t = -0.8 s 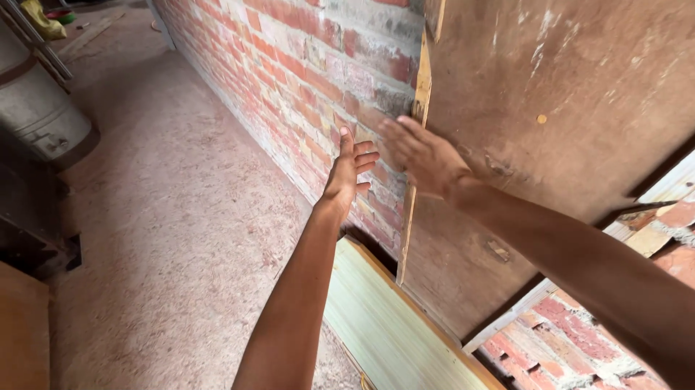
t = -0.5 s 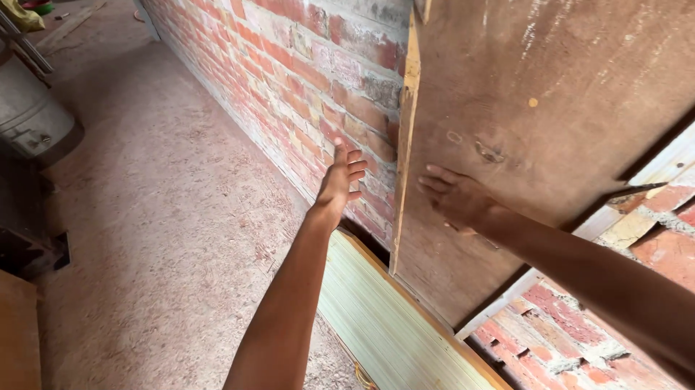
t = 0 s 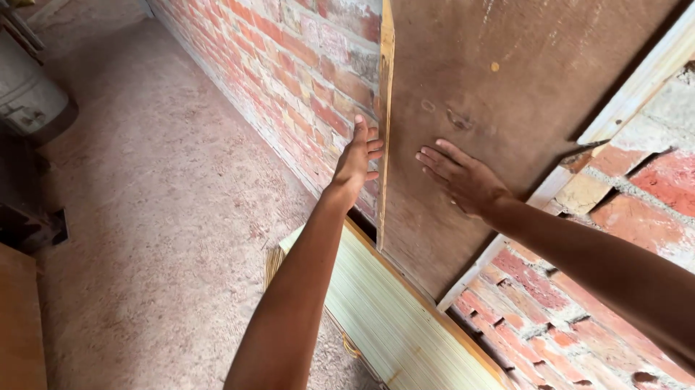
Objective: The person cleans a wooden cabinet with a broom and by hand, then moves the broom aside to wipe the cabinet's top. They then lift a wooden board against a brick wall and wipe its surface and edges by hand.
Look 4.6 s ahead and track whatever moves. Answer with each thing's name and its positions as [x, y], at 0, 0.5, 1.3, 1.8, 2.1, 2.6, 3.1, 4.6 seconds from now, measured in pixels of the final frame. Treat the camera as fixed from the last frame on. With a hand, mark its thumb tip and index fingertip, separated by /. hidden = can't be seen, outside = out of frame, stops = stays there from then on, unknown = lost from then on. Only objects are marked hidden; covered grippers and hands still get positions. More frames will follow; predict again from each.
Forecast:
left hand: [357, 118]/[375, 130] [352, 136]/[373, 146] [368, 128]/[377, 133] [404, 126]/[382, 119] [365, 74]/[340, 74] [366, 98]/[370, 104] [371, 86]/[364, 84] [380, 102]/[384, 95]
right hand: [445, 201]/[418, 166] [444, 199]/[422, 161] [438, 171]/[416, 130] [433, 110]/[410, 69] [422, 114]/[398, 74] [445, 152]/[419, 125] [511, 156]/[490, 126] [531, 151]/[558, 153]

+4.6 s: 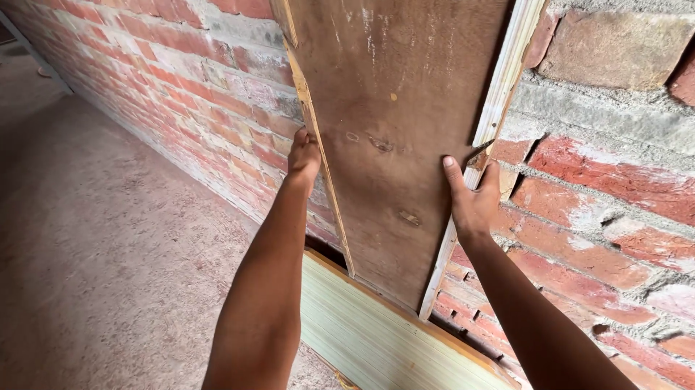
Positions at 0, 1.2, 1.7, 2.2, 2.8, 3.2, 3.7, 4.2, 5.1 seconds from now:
brown plywood board with wooden edge strips: [400, 114] [456, 136] [442, 143] [452, 147] [463, 148] [463, 159] [458, 161] [473, 160] [464, 150]
left hand: [311, 139]/[315, 132] [331, 133]/[334, 141] [322, 142]/[333, 145] [328, 149]/[335, 143] [344, 143]/[350, 144] [345, 179]/[353, 179] [337, 178]/[347, 184] [346, 180]/[356, 179] [413, 167]/[388, 131]
right hand: [447, 161]/[472, 158] [499, 210]/[506, 211] [491, 214]/[497, 227] [502, 213]/[517, 219] [494, 242]/[529, 244] [484, 256]/[514, 266] [481, 258]/[499, 259] [490, 259]/[509, 265] [471, 245]/[484, 239]

